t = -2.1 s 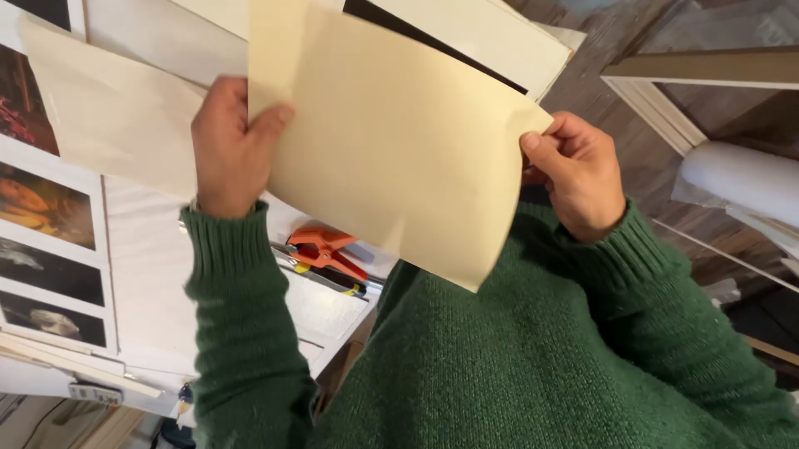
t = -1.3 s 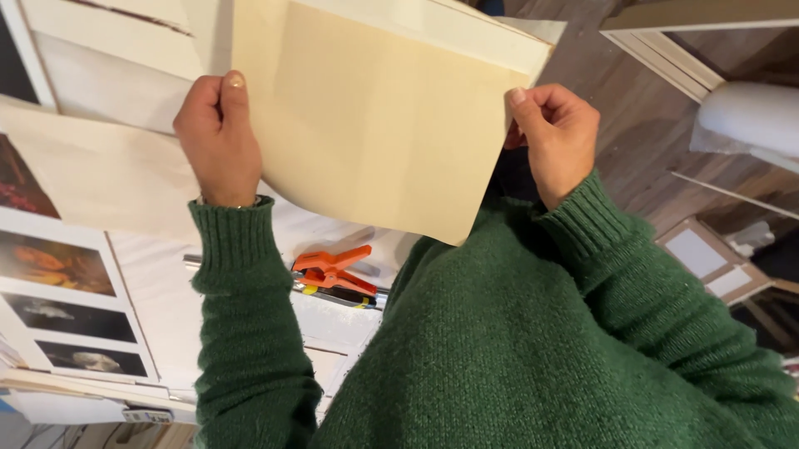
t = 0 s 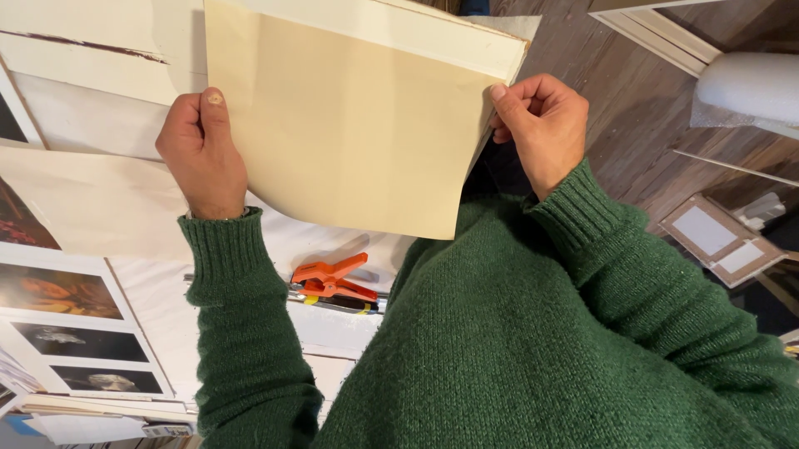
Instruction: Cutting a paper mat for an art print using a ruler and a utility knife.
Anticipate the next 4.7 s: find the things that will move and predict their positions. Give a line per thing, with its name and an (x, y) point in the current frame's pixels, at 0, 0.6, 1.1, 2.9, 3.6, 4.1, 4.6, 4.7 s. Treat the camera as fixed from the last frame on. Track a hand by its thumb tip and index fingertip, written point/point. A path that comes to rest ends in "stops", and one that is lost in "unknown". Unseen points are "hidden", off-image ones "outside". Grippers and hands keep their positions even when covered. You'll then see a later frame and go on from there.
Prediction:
cream rectangular paper sheet: (350, 122) (351, 123) (350, 122) (374, 116) (374, 116) (371, 116) (366, 121) (363, 121)
left hand: (211, 93)/(224, 116) (212, 93)/(224, 118) (211, 93)/(225, 118) (242, 94)/(233, 116) stops

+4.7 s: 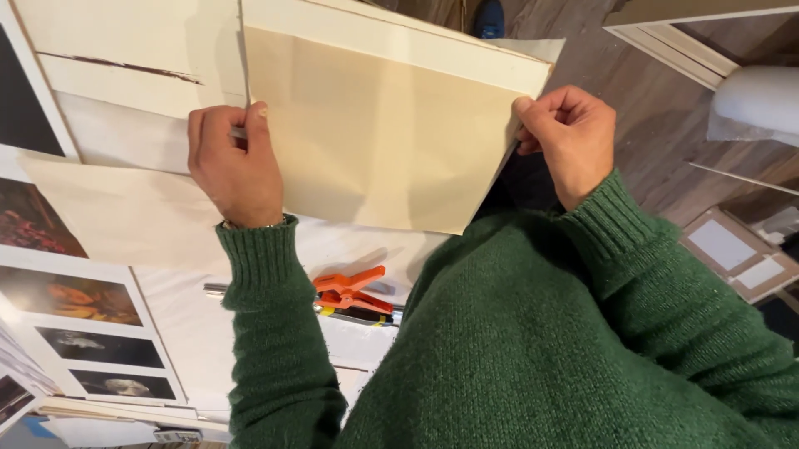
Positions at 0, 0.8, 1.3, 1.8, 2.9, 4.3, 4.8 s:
orange spring clamp: (346, 289) (346, 289) (346, 289) (346, 289) (346, 289) (336, 271) (345, 270)
left hand: (260, 106)/(249, 125) (265, 111)/(239, 124) (414, 138)/(400, 77) (290, 88)/(235, 49) (371, 229)/(372, 219) (341, 258)/(318, 249) (305, 276)/(287, 289)
right hand: (523, 101)/(531, 116) (524, 101)/(534, 116) (527, 98)/(536, 115) (528, 100)/(537, 116) (541, 79)/(525, 63) (549, 145)/(559, 139) (505, 201)/(512, 190)

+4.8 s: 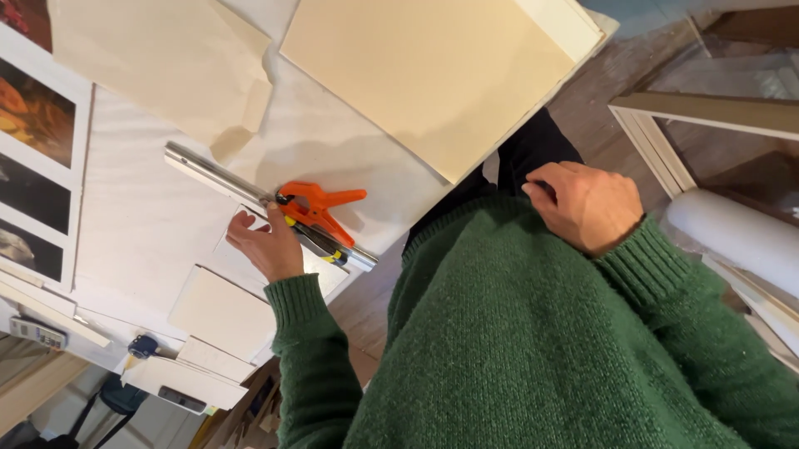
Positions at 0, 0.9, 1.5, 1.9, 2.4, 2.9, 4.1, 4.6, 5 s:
long metal ruler: (266, 203) (277, 211) (253, 213) (204, 234) (376, 136) (444, 13) outside outside outside
left hand: (272, 205)/(245, 213) (221, 171)/(201, 184) (169, 168)/(143, 166) (86, 198)/(76, 186) (233, 40)/(197, 13) outside outside outside outside
right hand: (530, 188)/(537, 180) (535, 195)/(541, 182) (537, 188)/(543, 174) (494, 227)/(489, 183) (482, 243)/(472, 194) (565, 143)/(560, 140) (581, 109)/(584, 118) stops

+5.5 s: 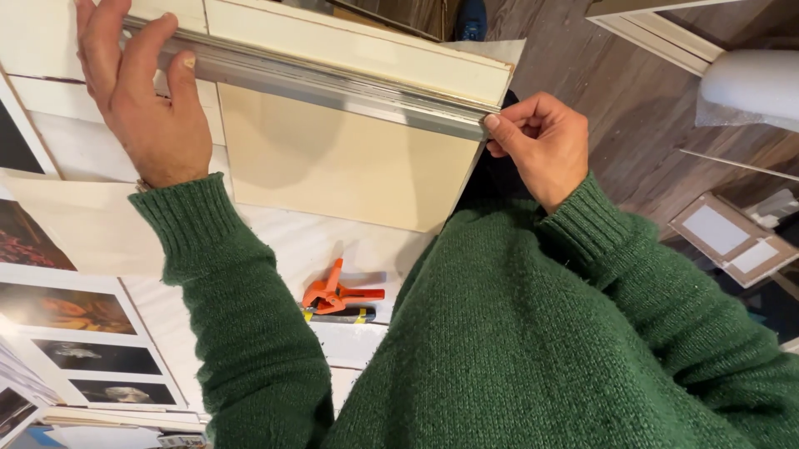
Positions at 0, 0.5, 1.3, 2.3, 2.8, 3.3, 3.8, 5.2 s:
long metal ruler: (303, 77) (304, 78) (304, 79) (336, 68) stops
orange spring clamp: (333, 293) (333, 293) (333, 293) (333, 293) (341, 267) (376, 217) (367, 228) (348, 224)
black and yellow utility knife: (335, 316) (335, 316) (335, 316) (335, 316) (335, 316) (329, 304) (325, 297) (529, 114)
left hand: (189, 76)/(177, 39) (183, 68)/(178, 40) (184, 64)/(178, 39) (313, 246)/(296, 236) (342, 269)/(349, 255) (338, 259)/(303, 255) (323, 290)/(290, 295) (416, 88)/(327, 72)
right hand: (493, 119)/(500, 122) (494, 118)/(501, 122) (493, 119)/(501, 124) (541, 119)/(544, 133) (416, 237)/(410, 225) (409, 243)/(397, 206) (414, 261)/(424, 233) (538, 131)/(517, 84)

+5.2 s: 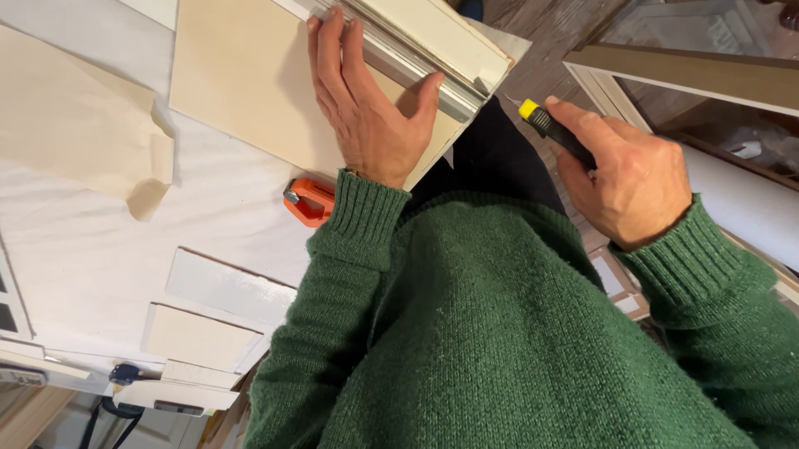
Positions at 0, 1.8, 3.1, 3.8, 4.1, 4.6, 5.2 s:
black and yellow utility knife: (559, 135) outside outside outside outside (375, 0) (538, 127)
left hand: (438, 73)/(349, 23) (427, 69)/(341, 7) (433, 67)/(337, 3) (431, 64)/(335, 1) (430, 65)/outside (436, 68)/(342, 5) (434, 60)/(341, 5)
right hand: (557, 153)/(553, 100) (377, 4)/outside outside outside outside (461, 23)/outside (567, 150)/(555, 97)

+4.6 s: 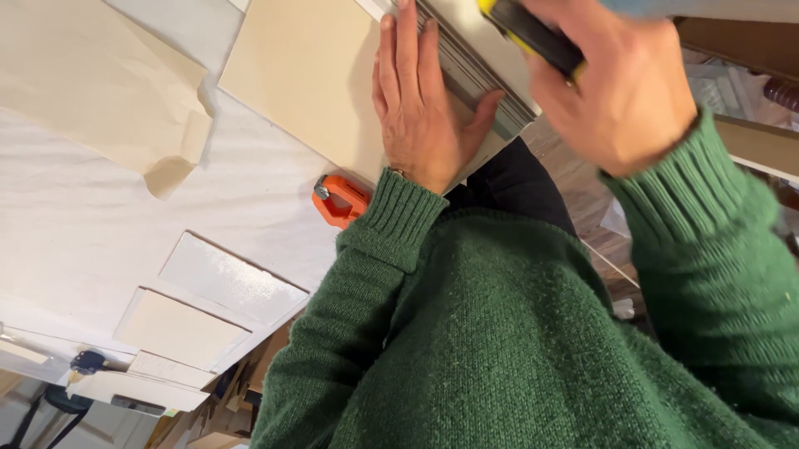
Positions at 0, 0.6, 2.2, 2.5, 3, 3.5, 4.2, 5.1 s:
orange spring clamp: (342, 202) (342, 202) (385, 205) (414, 216) (349, 258) (600, 261) (609, 329) (540, 145)
black and yellow utility knife: (531, 35) (623, 169) (395, 319) stops
left hand: (498, 94)/(425, 21) (498, 86)/(427, 21) (405, 63)/(406, 57) (405, 65)/(405, 61) (411, 65)/(408, 63) (409, 61)/(418, 42) (409, 68)/(425, 28) (412, 74)/(432, 19)
right hand: (552, 59)/(549, 26) (614, 189)/(611, 138) (392, 242)/(402, 227) (360, 245)/(381, 220) (365, 251)/(354, 212) (636, 274)/(637, 209) (644, 390)/(557, 339) (542, 171)/(553, 154)

